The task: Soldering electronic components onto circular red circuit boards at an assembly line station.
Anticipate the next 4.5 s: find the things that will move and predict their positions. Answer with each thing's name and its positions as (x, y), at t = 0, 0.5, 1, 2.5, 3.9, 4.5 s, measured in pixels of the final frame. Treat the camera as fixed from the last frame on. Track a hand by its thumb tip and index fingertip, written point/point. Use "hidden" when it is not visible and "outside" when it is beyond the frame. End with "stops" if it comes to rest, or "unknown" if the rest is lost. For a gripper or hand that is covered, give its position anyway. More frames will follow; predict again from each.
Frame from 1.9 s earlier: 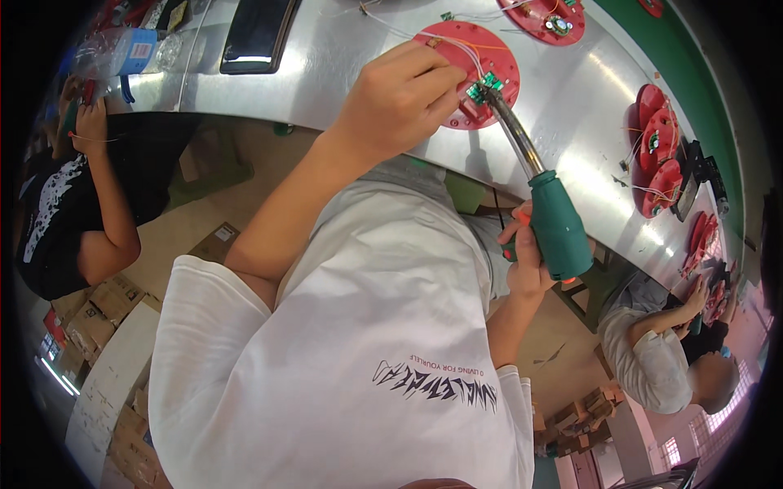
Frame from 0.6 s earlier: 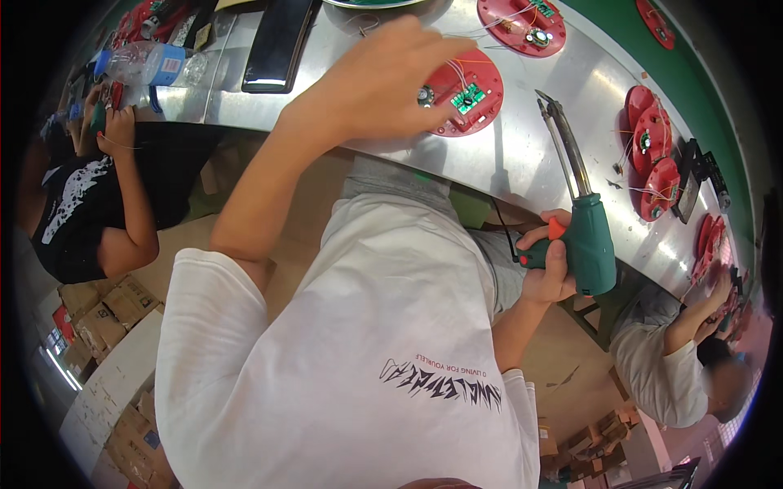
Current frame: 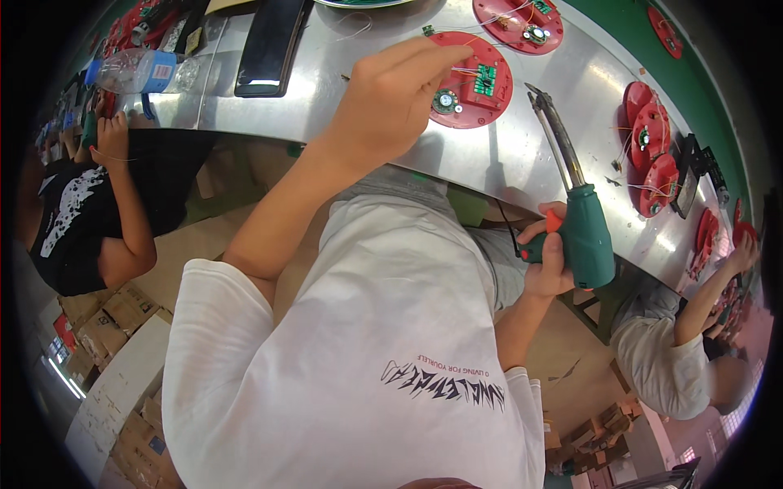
green soldering gun: (584, 226) (572, 213) (562, 202) (634, 222) (629, 229) (631, 230)
red disc with circuit board: (462, 79) (462, 79) (462, 79) (487, 93) (461, 96) (461, 96)
left hand: (449, 71)/(465, 50) (462, 88)/(466, 82) (459, 89)/(461, 82) (497, 122)/(512, 82) (599, 58)/(586, 12) (571, 46)/(575, 13)
right hand: (552, 234)/(563, 201) (540, 221)/(553, 188) (529, 215)/(545, 185) (624, 223)/(613, 198) stops

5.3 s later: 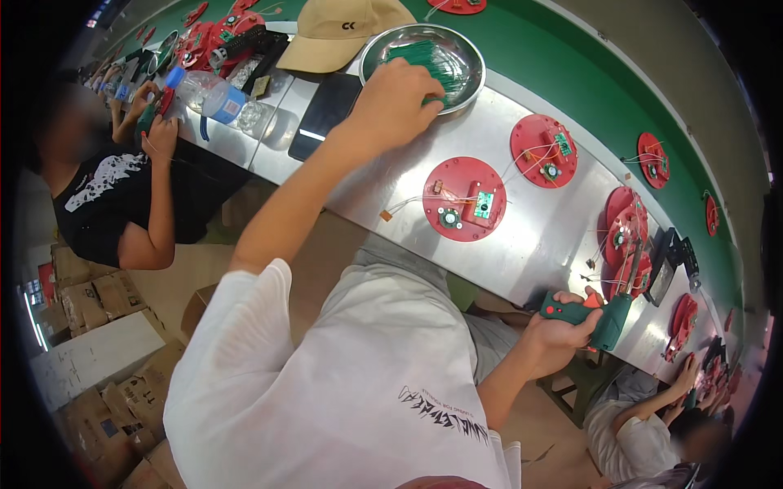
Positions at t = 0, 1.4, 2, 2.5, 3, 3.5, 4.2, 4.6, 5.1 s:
green soldering gun: (611, 318) (537, 302) (539, 296) (551, 292) (559, 301) (552, 300) (547, 288) (555, 296) (547, 298)
left hand: (434, 102)/(436, 98) (459, 205)/(460, 200) (464, 201)/(461, 201) (468, 200)/(460, 201) (477, 198)/(468, 196) stops
right hand: (601, 313)/(592, 291) (514, 311)/(525, 287) (511, 308)/(523, 285) (524, 306)/(535, 279) (532, 310)/(545, 286) (525, 311)/(539, 281) (519, 302)/(527, 279) (527, 307)/(536, 282) (518, 308)/(533, 280)

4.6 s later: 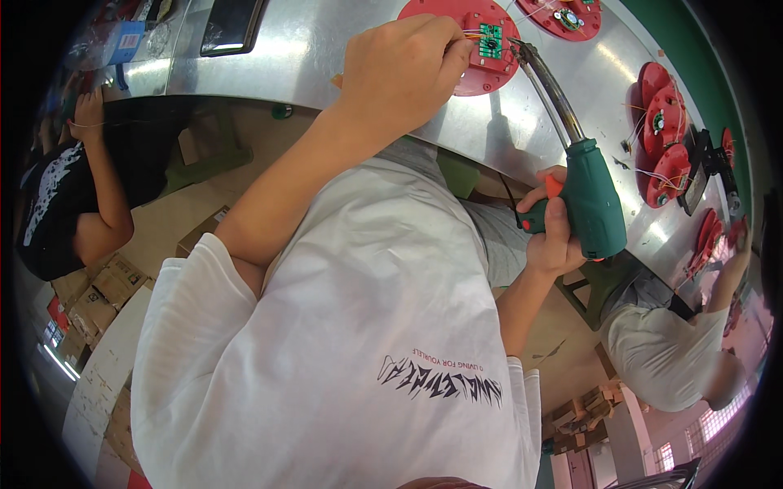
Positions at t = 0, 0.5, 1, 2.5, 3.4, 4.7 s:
green soldering gun: (591, 187) (580, 189) (577, 188) (630, 193) (639, 217) (645, 221)
red disc with circuit board: (460, 43) (460, 43) (460, 43) (460, 43) outside hidden
left hand: (468, 46)/(446, 52) (470, 47)/(449, 52) (473, 45)/(457, 47) (465, 49)/(455, 48) outside outside
right hand: (554, 199)/(564, 165) (542, 200)/(559, 163) (539, 200)/(558, 163) (602, 194)/(605, 166) (628, 213)/(615, 182) (635, 208)/(623, 184)

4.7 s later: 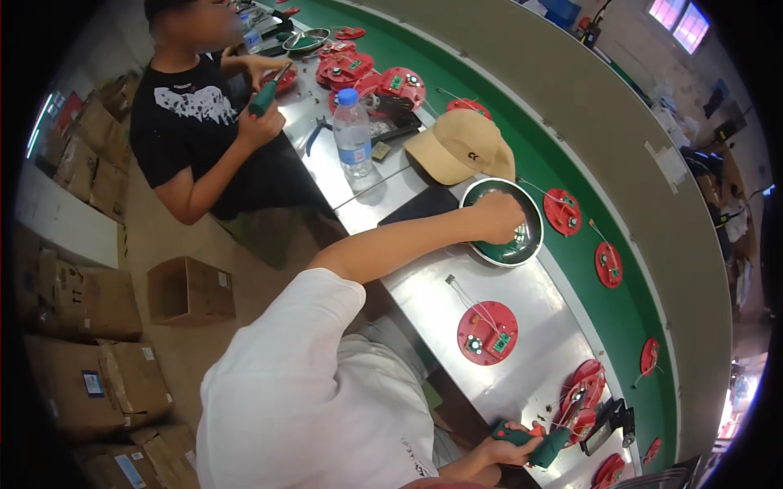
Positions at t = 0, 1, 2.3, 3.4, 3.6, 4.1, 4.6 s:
green soldering gun: (551, 445) (548, 433) (506, 419) (521, 423) (521, 423) (516, 422) (510, 417)
left hand: (503, 229)/(501, 224) (519, 206)/(525, 205) (474, 329)/(477, 326) (474, 328)/(476, 326) (474, 327)/(477, 325) (476, 322)/(489, 315) (484, 330)/(491, 326)
right hand: (545, 436)/(541, 423) (537, 431)/(538, 417) (482, 420)/(494, 408) (502, 424)/(510, 409) (501, 424)/(508, 409) (496, 423)/(509, 407) (490, 419)/(504, 403)

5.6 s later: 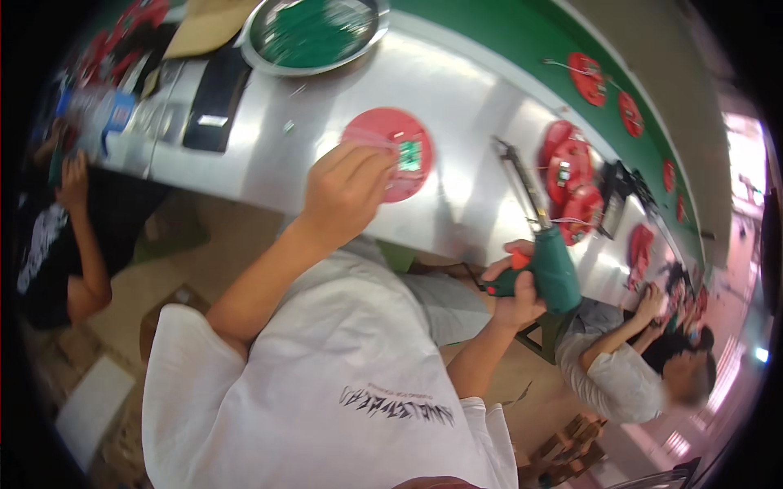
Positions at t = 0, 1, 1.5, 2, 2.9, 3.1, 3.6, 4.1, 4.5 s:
green soldering gun: (553, 263) (563, 278) (571, 281) (585, 261) (580, 257) (580, 256) (578, 256) (577, 255) (533, 271)
red disc with circuit board: (587, 79) (608, 100) (548, 115) (432, 151) stops
left hand: (388, 170)/(390, 163) (610, 87)/(609, 68) (548, 104)/(570, 111) (404, 97)/(431, 87) (326, 10)/(335, 4) (322, 19)/(324, 16) (346, 38)/(346, 36) (351, 6)/outside (419, 151)/(421, 144)
right hand: (527, 273)/(530, 240) (552, 277)/(549, 255) (561, 270)/(556, 255) (577, 255)/(569, 234) (569, 257)/(558, 235) (569, 257)/(558, 235) (565, 257)/(562, 237) (564, 256)/(555, 237) (509, 273)/(514, 250)

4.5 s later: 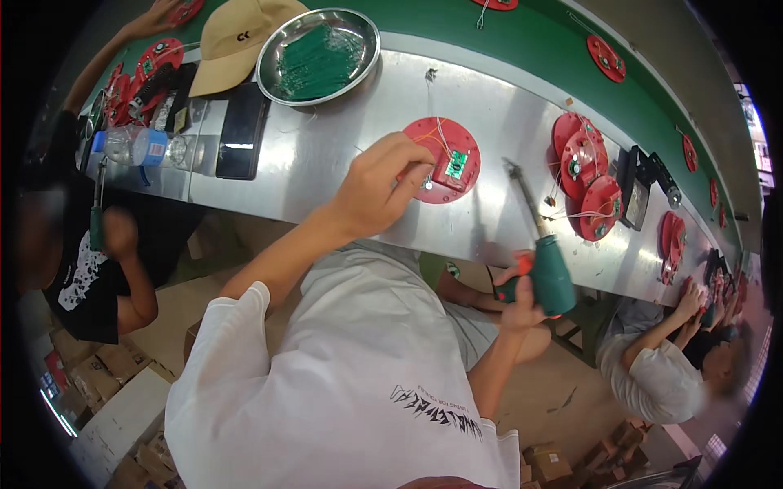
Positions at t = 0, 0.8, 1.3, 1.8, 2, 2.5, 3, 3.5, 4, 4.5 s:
green soldering gun: (551, 269) (513, 262) (527, 272) (514, 275) (512, 278) (507, 269) (518, 266) (540, 274) (576, 255) (574, 282)
red disc with circuit board: (438, 160) (438, 160) (438, 160) (438, 160) (438, 160) (438, 160) (438, 160) (438, 160) (445, 164) (500, 15)
right hand: (526, 273)/(531, 249) (490, 273)/(495, 253) (497, 279)/(504, 255) (484, 279)/(496, 255) (482, 282)/(493, 259) (479, 278)/(486, 257) (489, 278)/(492, 257) (514, 276)/(522, 253) (558, 257)/(554, 236) (559, 277)/(560, 255)

